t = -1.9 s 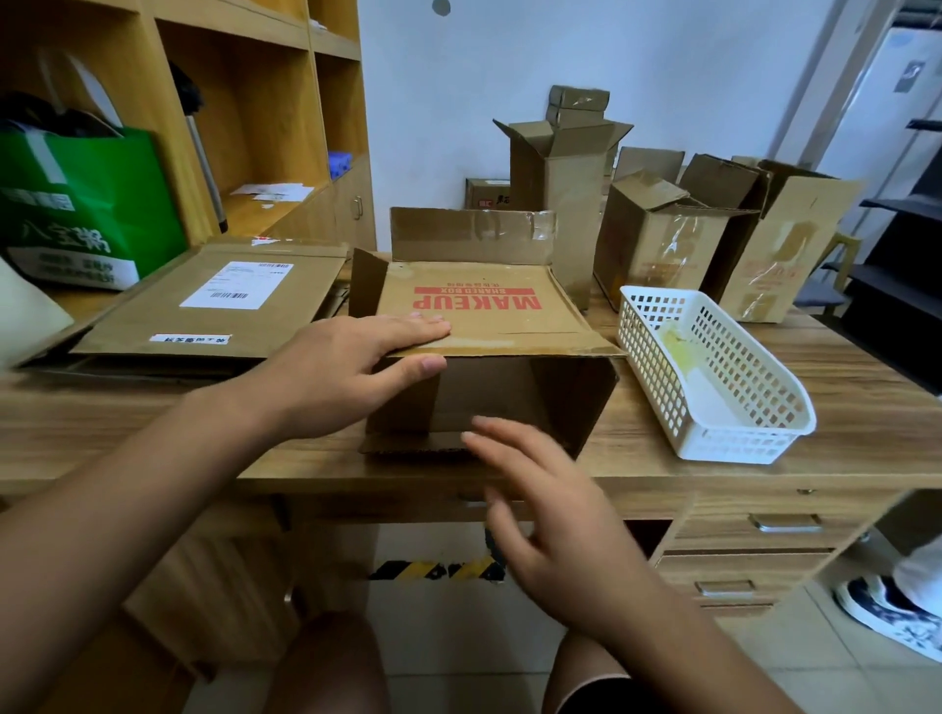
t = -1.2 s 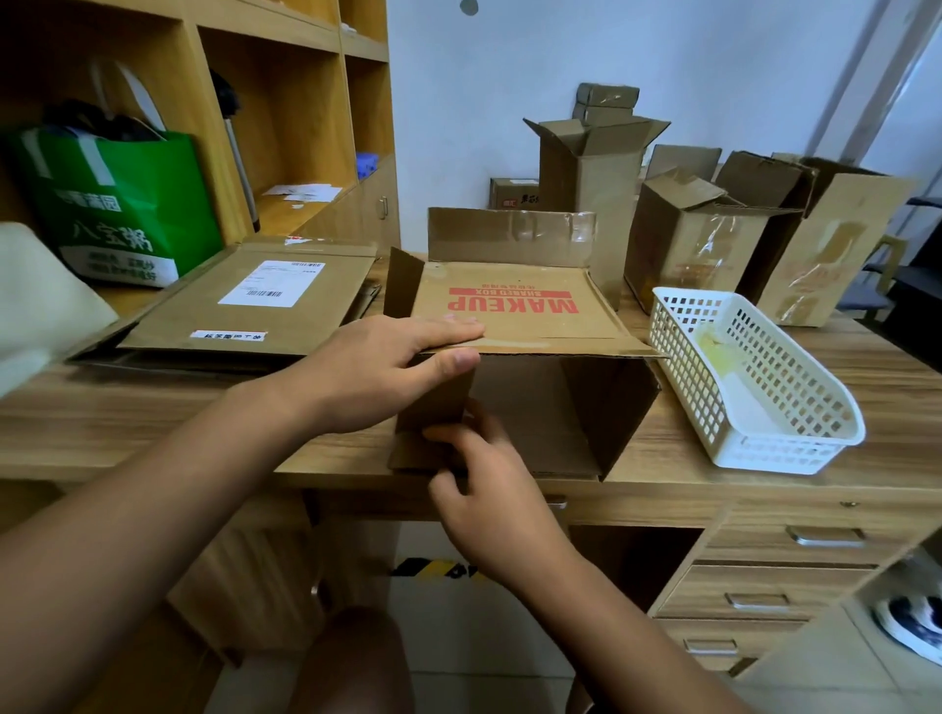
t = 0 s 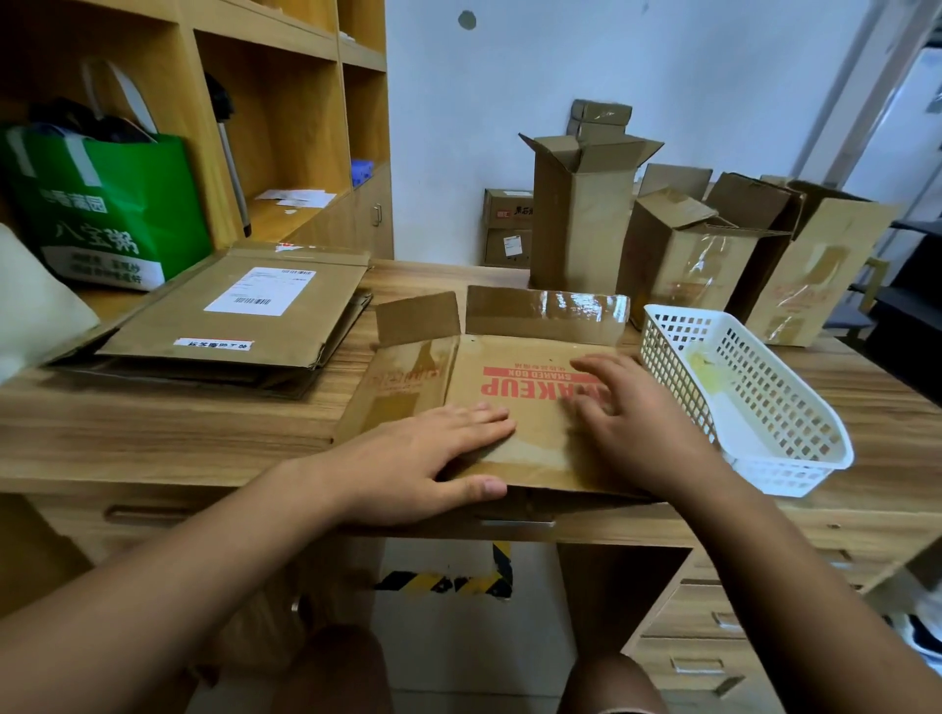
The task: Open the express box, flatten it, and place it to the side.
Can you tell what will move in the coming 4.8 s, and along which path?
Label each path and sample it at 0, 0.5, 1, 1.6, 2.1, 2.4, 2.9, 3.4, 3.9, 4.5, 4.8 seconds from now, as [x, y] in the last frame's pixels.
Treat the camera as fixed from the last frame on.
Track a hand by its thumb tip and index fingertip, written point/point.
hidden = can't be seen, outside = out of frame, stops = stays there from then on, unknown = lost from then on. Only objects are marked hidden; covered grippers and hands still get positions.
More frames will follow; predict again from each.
cardboard box with red MAKEUP print: [500, 400] [489, 414] [495, 414] [495, 375] [358, 266] [264, 230] [245, 297] [250, 313] [245, 315] [246, 317] [236, 290]
left hand: [506, 481]/[524, 415] [436, 445]/[432, 398] [409, 432]/[400, 383] [408, 415]/[382, 340] [250, 309]/[226, 230] [161, 256]/[136, 194] [164, 312]/[165, 287] [206, 315]/[228, 292] [222, 318]/[219, 280] [221, 318]/[229, 293] [211, 289]/[218, 275]
right hand: [576, 390]/[573, 354] [551, 435]/[557, 401] [555, 440]/[574, 404] [555, 427]/[581, 387] [438, 299]/[463, 257] [335, 250]/[358, 226] [306, 296]/[310, 288] [286, 308]/[297, 293] [285, 312]/[291, 291] [287, 314]/[293, 294] [283, 269]/[287, 279]

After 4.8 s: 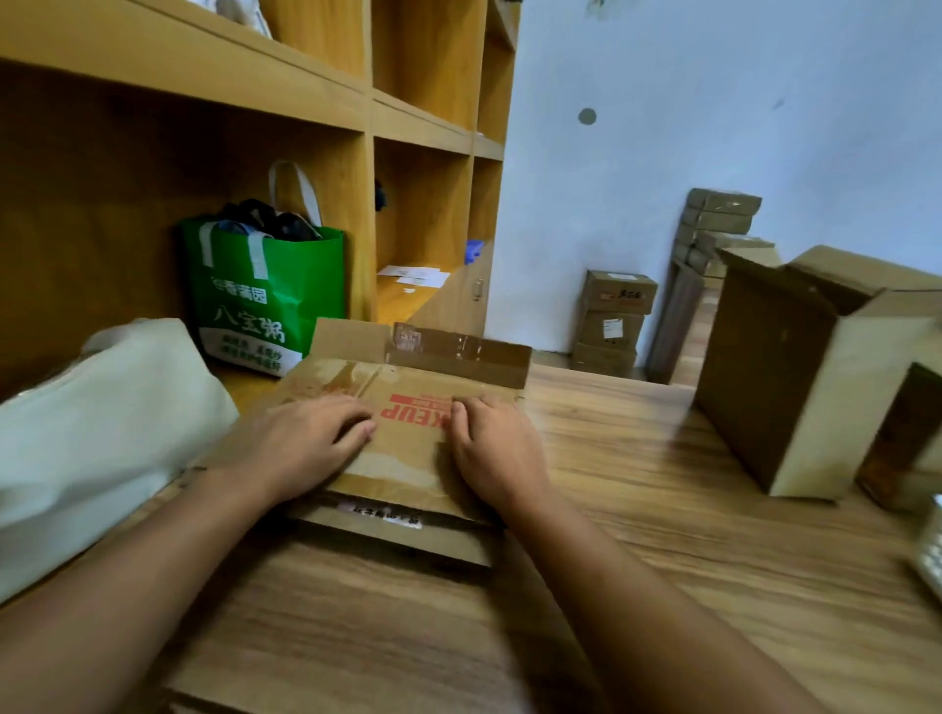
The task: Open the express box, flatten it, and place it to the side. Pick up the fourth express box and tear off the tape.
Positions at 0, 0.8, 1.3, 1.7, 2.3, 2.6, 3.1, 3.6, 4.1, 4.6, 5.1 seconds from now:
cardboard box with red MAKEUP print: [395, 415] [405, 396] stops
plain narrow taped cardboard box: [807, 375] [807, 375] [807, 375] [807, 375] [807, 375] [807, 375] [784, 377] [798, 408] [763, 445] [715, 494] [698, 545]
left hand: [376, 420]/[380, 398] outside/[702, 629] [700, 711]/[707, 676] [712, 712]/[720, 672] outside/[699, 670] outside/[711, 694] outside/[704, 700] outside/[707, 696] outside/[730, 643] outside/[819, 622] outside/[865, 647]
right hand: [456, 401]/[451, 406] [825, 636]/[796, 585] outside/[875, 701] [928, 570]/[915, 502] [831, 366]/outside [802, 376]/outside [801, 371]/[908, 356] [858, 393]/outside outside outside/[928, 526] outside/[878, 593]

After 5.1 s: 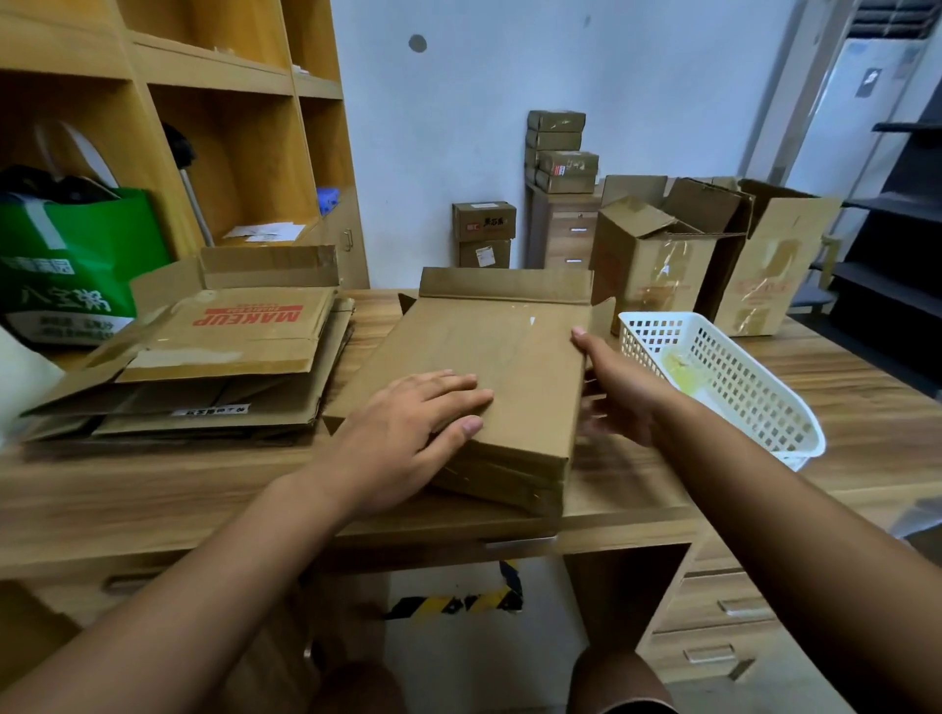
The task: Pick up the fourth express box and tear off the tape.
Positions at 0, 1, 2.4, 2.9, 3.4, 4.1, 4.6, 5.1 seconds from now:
plain narrow taped cardboard box: [474, 383] [492, 384] stops
left hand: [473, 418]/[492, 384] [475, 415]/[488, 389] [573, 412]/[588, 384] stops
right hand: [572, 328]/[557, 373] [674, 416]/[671, 368] [606, 428]/[601, 418] [600, 434]/[596, 427] [601, 435]/[597, 427] [607, 428]/[597, 416] [608, 428]/[595, 416] [604, 433]/[595, 423]

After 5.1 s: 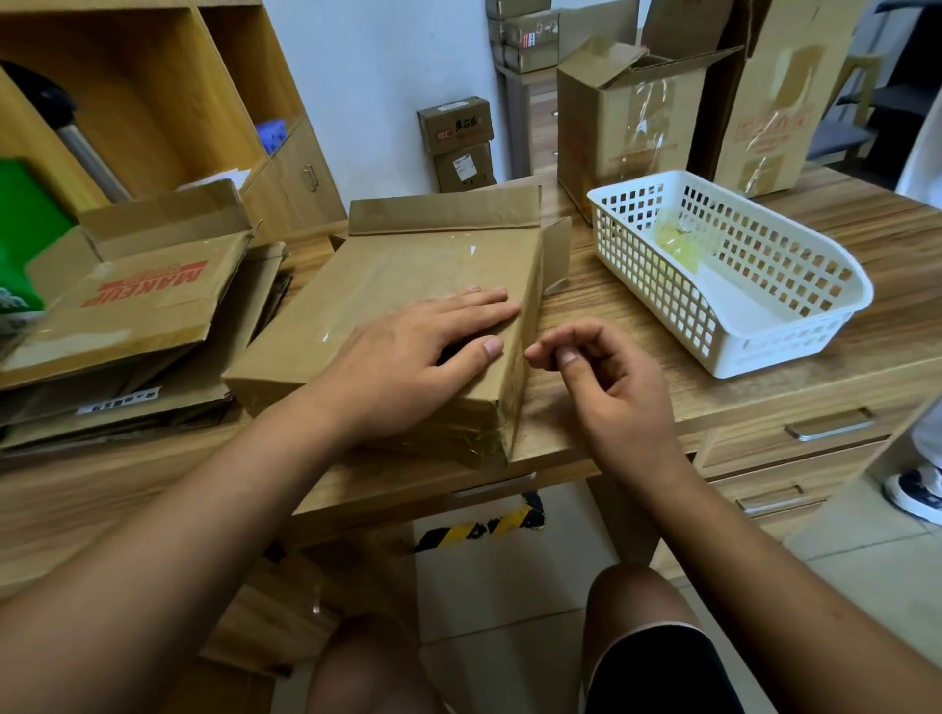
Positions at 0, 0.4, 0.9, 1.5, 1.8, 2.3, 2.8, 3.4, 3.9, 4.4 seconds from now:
right hand: [560, 351]/[543, 342] [562, 342]/[544, 337] [566, 341]/[545, 336] [561, 353]/[545, 344] [558, 352]/[544, 336] [563, 352]/[550, 338] [555, 359]/[544, 342] [542, 363]/[541, 346] [534, 360]/[541, 338] [525, 352]/[537, 322]

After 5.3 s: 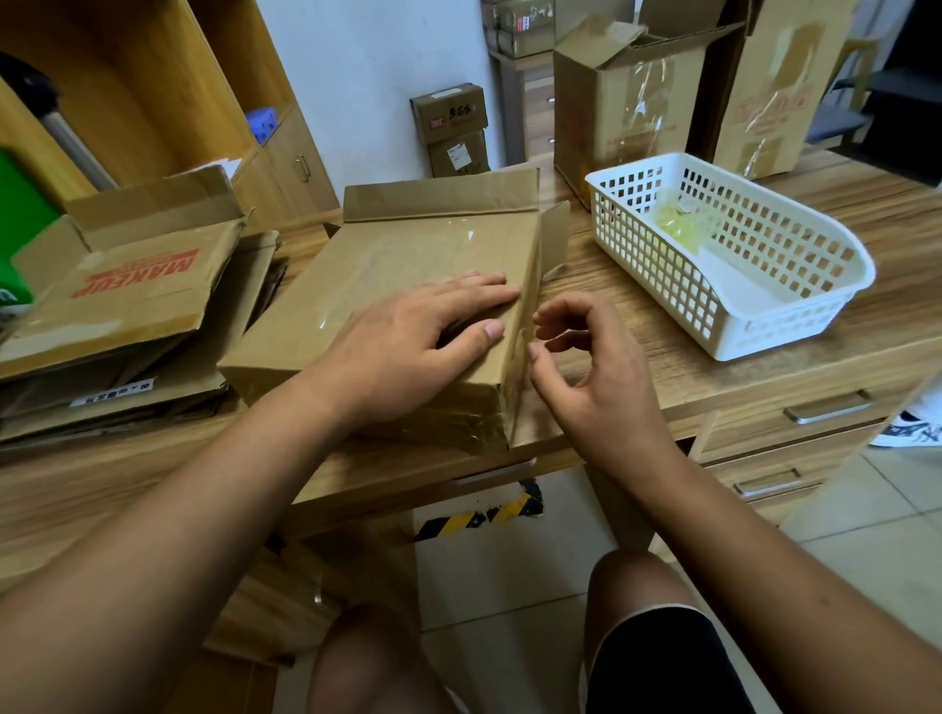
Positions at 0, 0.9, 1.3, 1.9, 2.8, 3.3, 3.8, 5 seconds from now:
right hand: [531, 343]/[540, 311] [535, 351]/[539, 309] [532, 354]/[526, 351] [543, 363]/[541, 372] [556, 374]/[554, 369] [536, 416]/[535, 424] [552, 422]/[566, 408] [563, 430]/[543, 372]

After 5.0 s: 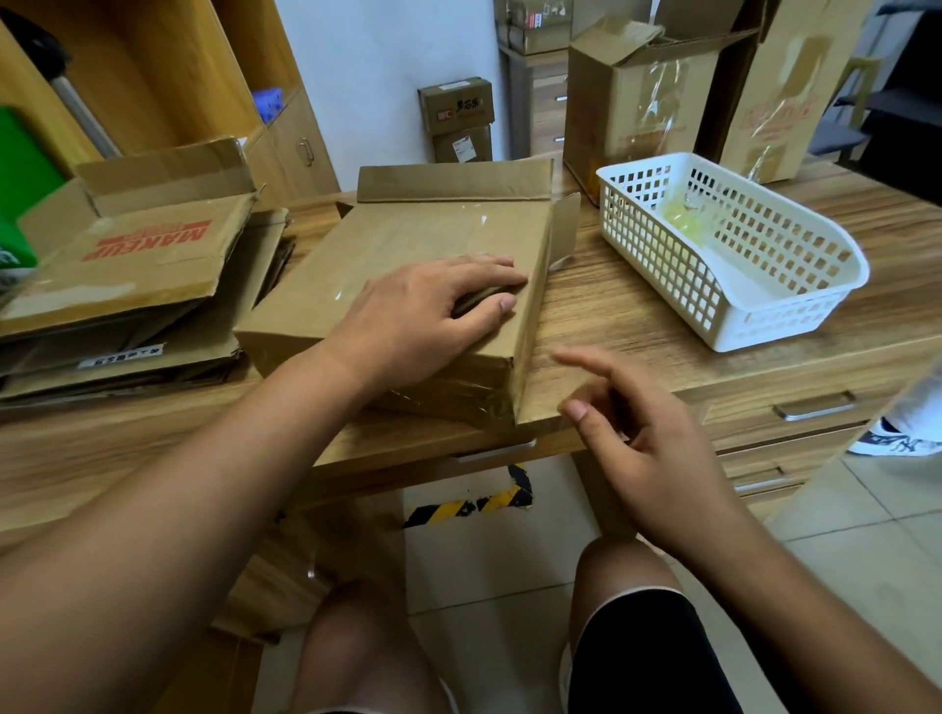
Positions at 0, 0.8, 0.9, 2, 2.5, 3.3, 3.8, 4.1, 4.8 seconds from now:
plain narrow taped cardboard box: [419, 289] [424, 286] [421, 288] [422, 293] [424, 289] [409, 251] [418, 270] [418, 271] [418, 259]
left hand: [510, 292]/[528, 261] [524, 362]/[543, 282] [527, 364]/[545, 281] [532, 361]/[540, 284] [420, 268]/[405, 226] [368, 241]/[358, 218] [406, 247]/[394, 236] [402, 243]/[392, 237] [427, 243]/[421, 232]
right hand: [569, 406]/[555, 348] [583, 372]/[578, 362] [585, 373]/[581, 363] [575, 354]/[565, 349] [507, 347]/[546, 287] [486, 315]/[530, 248] [512, 305]/[542, 258] [510, 305]/[541, 256] [511, 293]/[539, 246]

